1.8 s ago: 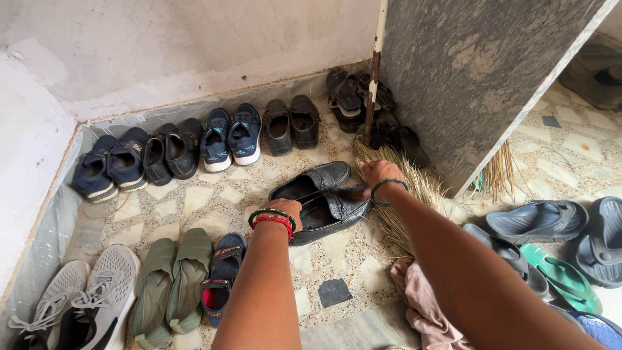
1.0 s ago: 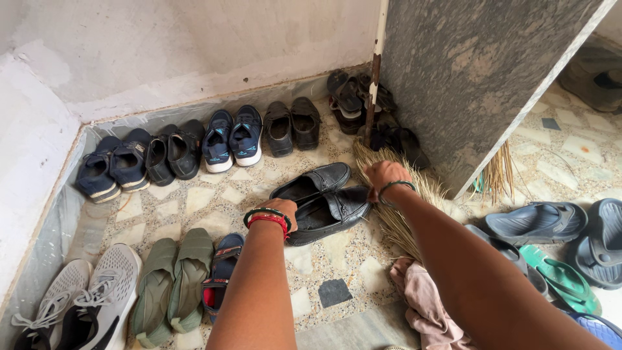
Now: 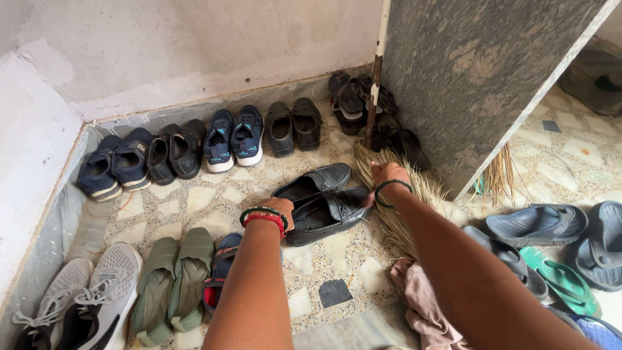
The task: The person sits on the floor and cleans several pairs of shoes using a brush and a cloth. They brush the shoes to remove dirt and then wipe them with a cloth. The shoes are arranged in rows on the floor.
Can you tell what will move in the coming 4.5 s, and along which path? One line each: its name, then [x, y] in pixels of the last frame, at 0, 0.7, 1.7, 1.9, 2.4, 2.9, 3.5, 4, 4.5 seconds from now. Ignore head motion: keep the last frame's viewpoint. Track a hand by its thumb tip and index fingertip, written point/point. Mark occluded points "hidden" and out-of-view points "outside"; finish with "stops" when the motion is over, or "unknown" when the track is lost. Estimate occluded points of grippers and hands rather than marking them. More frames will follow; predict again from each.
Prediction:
reddish brush with dark handle: [371, 196] [360, 194] [342, 150] [360, 149] [355, 164] [349, 170] [359, 161] [345, 175] [328, 146]
left hand: [287, 226]/[290, 212] [287, 224]/[290, 211] [281, 212]/[286, 193] [280, 210]/[283, 186] [280, 212]/[281, 186] [280, 213]/[281, 187] [279, 211]/[279, 188] [281, 209]/[283, 186] [282, 207]/[285, 189]
right hand: [369, 166]/[375, 179] [372, 159]/[382, 176] [347, 150]/[349, 157] [356, 159]/[359, 159] [360, 166]/[372, 170] [353, 163]/[367, 171] [357, 152]/[375, 158] [353, 162]/[371, 165] [350, 149]/[365, 157]

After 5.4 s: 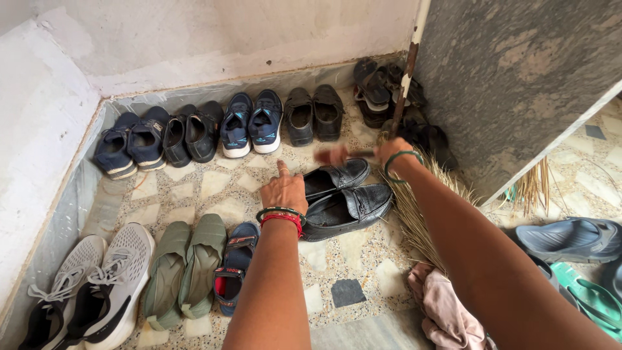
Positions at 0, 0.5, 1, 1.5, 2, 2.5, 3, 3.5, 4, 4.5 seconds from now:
reddish brush with dark handle: [348, 154] [376, 160] [378, 157] [369, 142] [343, 147] [347, 149] [347, 164] [371, 205] [371, 185] [369, 172]
left hand: [294, 199]/[298, 179] [291, 197]/[295, 180] [291, 198]/[296, 180] [293, 200]/[298, 184] [292, 201]/[297, 185] [291, 200]/[294, 184] [283, 197]/[286, 183] [275, 185]/[283, 177] [277, 232]/[277, 228] [257, 266]/[257, 265]
right hand: [377, 150]/[388, 159] [380, 153]/[387, 154] [390, 146]/[388, 147] [382, 139]/[384, 135] [357, 133]/[359, 135] [356, 132]/[358, 133] [354, 142]/[358, 143] [383, 184]/[379, 187] [389, 182]/[389, 180] [400, 185]/[394, 191]

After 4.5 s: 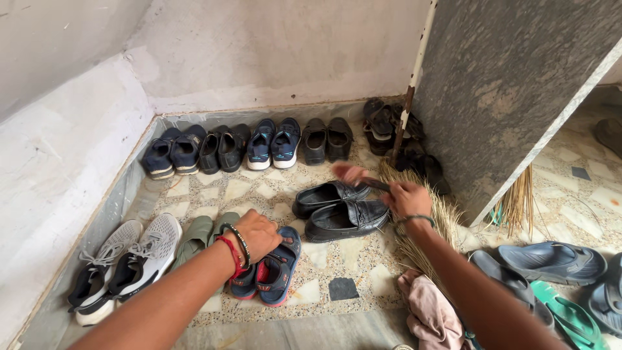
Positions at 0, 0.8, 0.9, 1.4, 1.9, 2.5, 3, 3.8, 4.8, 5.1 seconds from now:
reddish brush with dark handle: [364, 180] [383, 234] [359, 245] [355, 245] [295, 258] [357, 263] [255, 244] [275, 226] [410, 243] [416, 221]
left hand: [268, 243]/[269, 244] [295, 279]/[299, 268] [295, 278]/[300, 267] [291, 265]/[294, 251] [284, 262]/[286, 247] [285, 265]/[288, 248] [271, 261]/[273, 242] [267, 256]/[269, 239] [297, 238]/[302, 223] [311, 235]/[314, 219]
right hand: [389, 191]/[385, 196] [364, 269]/[367, 271] [338, 277]/[343, 279] [373, 271]/[379, 281] [317, 270]/[323, 277] [375, 272]/[380, 284] [295, 246]/[302, 251] [305, 236]/[310, 245] [397, 249]/[400, 261] [405, 218]/[403, 230]

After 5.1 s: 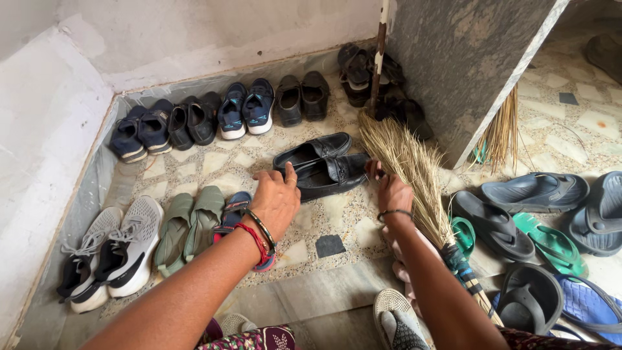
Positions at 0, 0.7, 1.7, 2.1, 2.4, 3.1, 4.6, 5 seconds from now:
reddish brush with dark handle: [377, 173] [361, 161] [376, 139] [320, 226] [301, 243] stops
pale pink cloth: [405, 264] [405, 264] [405, 264] [405, 264] [405, 264] [414, 279] [371, 15] [367, 245]
left hand: [285, 202]/[288, 185] [285, 214]/[289, 199] [289, 215]/[291, 201] [286, 204]/[289, 188] [320, 207]/[322, 192] [302, 212]/[300, 203] [291, 213]/[287, 208] [292, 215]/[290, 208]
right hand: [386, 174]/[385, 186] [371, 148]/[365, 157] [363, 155]/[365, 153] [325, 232]/[323, 225] [378, 197]/[374, 185] [398, 253]/[385, 222] [377, 61]/[392, 20] [357, 212]/[360, 207]

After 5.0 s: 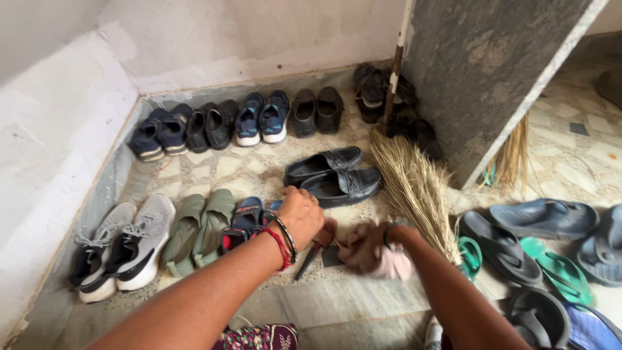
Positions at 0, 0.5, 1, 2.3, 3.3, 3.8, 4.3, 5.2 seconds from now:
pale pink cloth: [379, 255] [398, 42] [368, 236] [337, 187] [278, 188] [292, 136] [400, 42] [363, 29]
left hand: [309, 219]/[306, 212] [302, 215]/[299, 206] [310, 206]/[310, 190] [280, 152]/[271, 148] [281, 134]/[254, 130] [310, 102]/[304, 119] [272, 176]/[264, 166] [264, 177]/[263, 174]
right hand: [368, 222]/[372, 218] [394, 87]/[411, 55] [357, 205]/[351, 192] [350, 153]/[358, 146] [330, 138]/[326, 126] [315, 100]/[297, 124] [376, 76]/[427, 43] [362, 97]/[368, 64]

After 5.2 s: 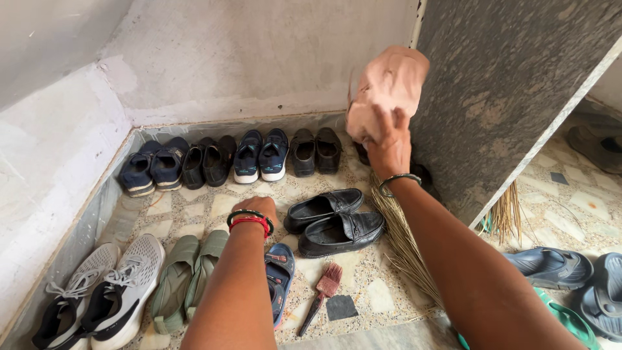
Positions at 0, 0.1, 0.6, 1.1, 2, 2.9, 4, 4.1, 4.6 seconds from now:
pale pink cloth: [389, 89] [378, 115] [379, 227] [377, 166] [357, 121] [362, 79] [367, 134] [364, 203] [368, 202]
left hand: [267, 219]/[265, 216] [265, 220]/[263, 216] [266, 226]/[264, 220] [271, 232]/[267, 223] [278, 226]/[279, 220] [285, 219]/[286, 213] [287, 227]/[285, 218] [286, 229]/[285, 221] [291, 231]/[288, 222]
right hand: [369, 144]/[376, 114] [361, 166]/[365, 143] [373, 183]/[379, 175] [360, 193]/[366, 177] [353, 175]/[370, 138] [366, 132]/[373, 109] [381, 183]/[376, 166] [386, 214]/[379, 207] [384, 169]/[384, 163]

